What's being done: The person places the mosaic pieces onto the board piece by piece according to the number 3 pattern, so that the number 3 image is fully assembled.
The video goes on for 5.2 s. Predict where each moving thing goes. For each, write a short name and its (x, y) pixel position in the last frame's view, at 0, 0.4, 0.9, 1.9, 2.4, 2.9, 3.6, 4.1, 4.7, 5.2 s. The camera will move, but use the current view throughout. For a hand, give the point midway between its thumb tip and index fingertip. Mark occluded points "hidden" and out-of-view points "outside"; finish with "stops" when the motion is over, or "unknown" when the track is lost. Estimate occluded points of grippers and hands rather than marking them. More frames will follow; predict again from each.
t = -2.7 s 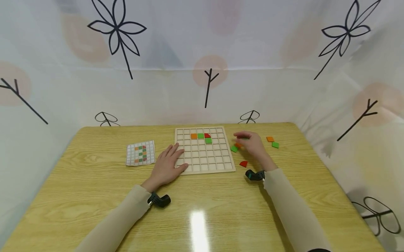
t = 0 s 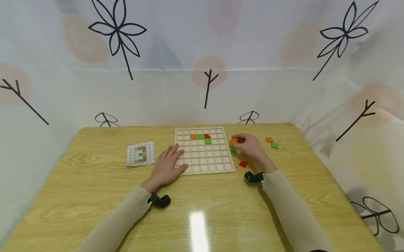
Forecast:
orange square tile: (234, 141) (219, 140) (211, 143) (210, 143) (208, 146) stops
right hand: (238, 142) (223, 141) (215, 144) (214, 145) (214, 147) (214, 148) (233, 139) (248, 140) stops

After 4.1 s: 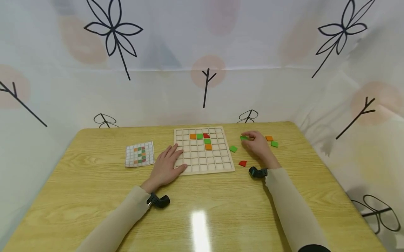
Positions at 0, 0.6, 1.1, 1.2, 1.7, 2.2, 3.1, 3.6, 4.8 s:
green square tile: (244, 138) (244, 139) (244, 140) (244, 140) (244, 140) (241, 138) (210, 146) (203, 148) (201, 148)
right hand: (247, 139) (248, 140) (248, 141) (248, 141) (247, 141) (244, 139) (213, 148) (207, 149) (215, 144)

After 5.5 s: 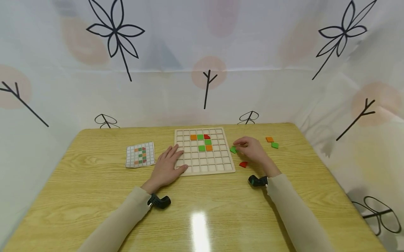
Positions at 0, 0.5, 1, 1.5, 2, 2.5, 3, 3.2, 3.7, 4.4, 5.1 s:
green square tile: (234, 150) (234, 150) (234, 150) (234, 152) (235, 151) (235, 147) (223, 149) (219, 149) (212, 154) stops
right hand: (240, 147) (240, 149) (240, 150) (240, 151) (240, 150) (239, 148) (228, 150) (223, 151) (218, 155) stops

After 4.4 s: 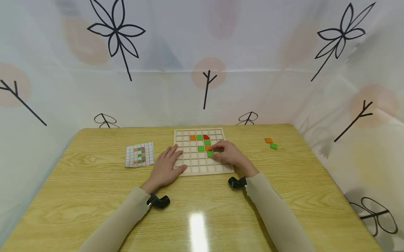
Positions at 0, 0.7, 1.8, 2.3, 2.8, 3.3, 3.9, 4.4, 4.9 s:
red quarter-circle tile: (242, 165) (242, 165) (242, 165) (242, 165) (242, 165) (242, 165) (244, 162) (244, 154) (238, 154)
right hand: (216, 154) (215, 155) (230, 151) (248, 159) (248, 165) (246, 166) (249, 165) (247, 156) (242, 154)

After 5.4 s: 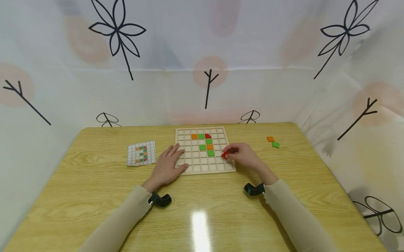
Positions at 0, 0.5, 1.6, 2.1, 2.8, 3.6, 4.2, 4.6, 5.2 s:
red quarter-circle tile: (225, 155) (213, 158) stops
right hand: (230, 155) (219, 158) (217, 160) (219, 157) (247, 146) (284, 143) (283, 146) stops

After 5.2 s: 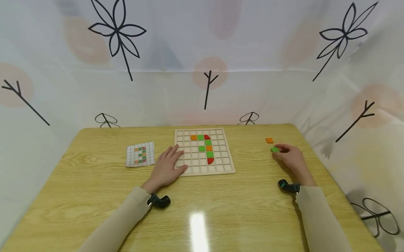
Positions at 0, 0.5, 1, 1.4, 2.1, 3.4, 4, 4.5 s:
green square tile: (275, 150) (272, 149) (251, 150) (228, 154) (206, 160) stops
right hand: (280, 149) (276, 149) (256, 151) (233, 156) (212, 161) (209, 163) (220, 155) (246, 149)

